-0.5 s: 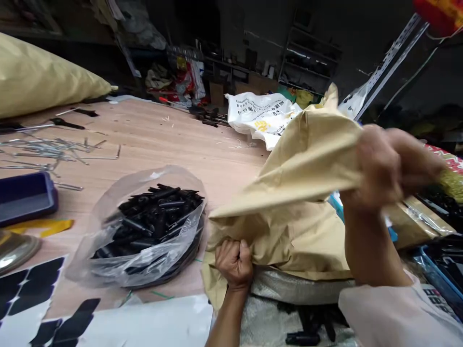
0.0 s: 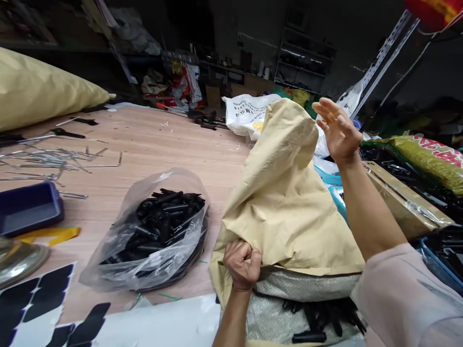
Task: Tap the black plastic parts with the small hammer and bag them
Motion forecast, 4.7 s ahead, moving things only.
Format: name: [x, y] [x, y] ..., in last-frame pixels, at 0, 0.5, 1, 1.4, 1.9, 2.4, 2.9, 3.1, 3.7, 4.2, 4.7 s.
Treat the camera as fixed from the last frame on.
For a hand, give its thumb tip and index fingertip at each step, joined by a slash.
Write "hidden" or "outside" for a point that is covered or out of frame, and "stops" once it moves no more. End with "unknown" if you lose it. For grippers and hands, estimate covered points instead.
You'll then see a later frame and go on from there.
large tan woven sack: [286, 217] [283, 192] [284, 197] [290, 200] [297, 203] stops
black plastic part: hidden hidden hidden hidden hidden hidden outside outside outside outside [392, 315]
left hand: [254, 247]/[248, 265] [251, 245]/[247, 263] [248, 240]/[242, 256] unknown

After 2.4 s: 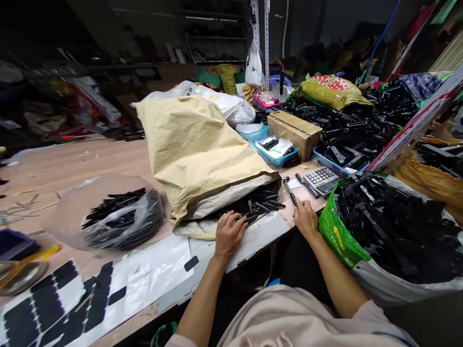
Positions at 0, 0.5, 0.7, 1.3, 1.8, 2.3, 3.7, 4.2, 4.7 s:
black plastic part: hidden [245, 222] [245, 222] [246, 223] [244, 226] [242, 229] [244, 230] [247, 233] [249, 233]
black plastic part: hidden [261, 223] [261, 223] [261, 223] [261, 223] [276, 192] hidden hidden hidden
left hand: [245, 222]/[247, 217] [248, 235]/[246, 223] [259, 240]/[260, 227] [244, 227]/[244, 222] [245, 229]/[244, 225] [245, 229]/[244, 227] [246, 230]/[246, 227] [251, 233]/[250, 228] [253, 234]/[251, 229]
right hand: [297, 208]/[296, 198] [288, 215]/[289, 204] [273, 223]/[276, 209] [278, 214]/[274, 209] [271, 221]/[269, 212] [275, 202]/[275, 199] [278, 191]/[274, 188] [295, 201]/[298, 193] [300, 198]/[299, 193]

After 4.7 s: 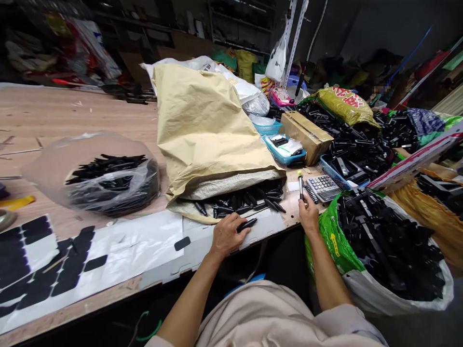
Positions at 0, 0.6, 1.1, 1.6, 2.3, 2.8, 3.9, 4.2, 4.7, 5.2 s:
small hammer with yellow-green head: [301, 190] [268, 232] [258, 231] [258, 227] [273, 216] [274, 218] [274, 218] [274, 217] [271, 218] [248, 233]
black plastic part: hidden hidden hidden hidden hidden [229, 215] [232, 217] [233, 218] [240, 229] [235, 230]
left hand: [249, 227]/[248, 221] [249, 227]/[249, 221] [247, 226]/[250, 221] [247, 226]/[250, 221] [249, 229]/[252, 223] [238, 260]/[236, 263] [228, 217]/[228, 216] [229, 221]/[231, 216] [241, 231]/[241, 224] [240, 231]/[240, 226]
right hand: [301, 201]/[301, 196] [271, 243]/[267, 232] [263, 242]/[258, 228] [263, 238]/[258, 225] [274, 226]/[271, 218] [275, 228]/[271, 222] [274, 228]/[271, 229] [274, 228]/[270, 226] [272, 230]/[268, 222] [254, 244]/[246, 227]

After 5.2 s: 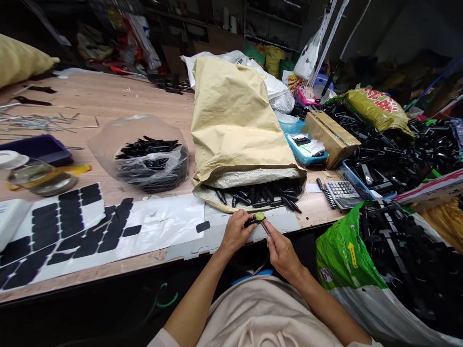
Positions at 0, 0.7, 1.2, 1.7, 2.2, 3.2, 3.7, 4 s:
small hammer with yellow-green head: [265, 227] [284, 214] [290, 216] [289, 216] [289, 215] [269, 225] [284, 216] [285, 216]
black plastic part: [243, 200] [243, 200] [243, 200] [243, 202] [255, 223] [252, 222] [255, 223] [261, 261]
left hand: [254, 223]/[255, 219] [255, 222]/[256, 219] [254, 267]/[256, 259] [239, 202]/[244, 198] [257, 224]/[256, 219] [256, 225]/[256, 220] [257, 226]/[257, 223] [259, 268]/[262, 261]
right hand: [269, 239]/[263, 220] [283, 226]/[282, 211] [290, 219]/[287, 207] [290, 219]/[287, 208] [290, 220]/[288, 208] [274, 238]/[268, 219] [286, 226]/[282, 211] [286, 226]/[283, 211]

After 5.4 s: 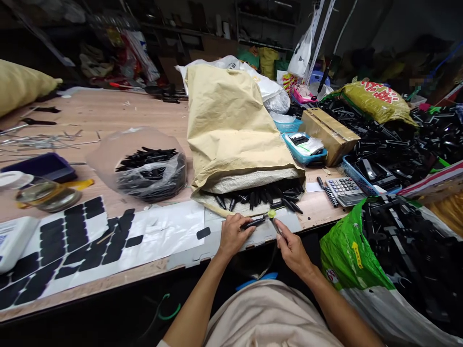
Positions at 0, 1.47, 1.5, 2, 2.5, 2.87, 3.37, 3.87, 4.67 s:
small hammer with yellow-green head: [276, 225] [265, 226] [268, 225] [285, 217] [285, 215] [285, 216] [286, 216] [279, 221] [266, 226]
black plastic part: [253, 223] [250, 224] [251, 223] [266, 257] hidden hidden hidden hidden hidden
black plastic part: [232, 204] [232, 204] [232, 204] [232, 204] [232, 204] [231, 203] [249, 223] stops
left hand: [252, 227]/[252, 221] [253, 227]/[253, 220] [253, 227]/[253, 220] [262, 258]/[264, 250] [249, 226]/[249, 224] [231, 205]/[228, 206] [249, 228]/[250, 223] [255, 226]/[254, 221] [254, 226]/[255, 222]
right hand: [279, 236]/[274, 219] [271, 238]/[264, 220] [273, 236]/[266, 219] [285, 226]/[284, 212] [285, 226]/[284, 212] [286, 226]/[283, 212] [286, 226]/[284, 212] [283, 231]/[279, 215] [271, 237]/[264, 219]

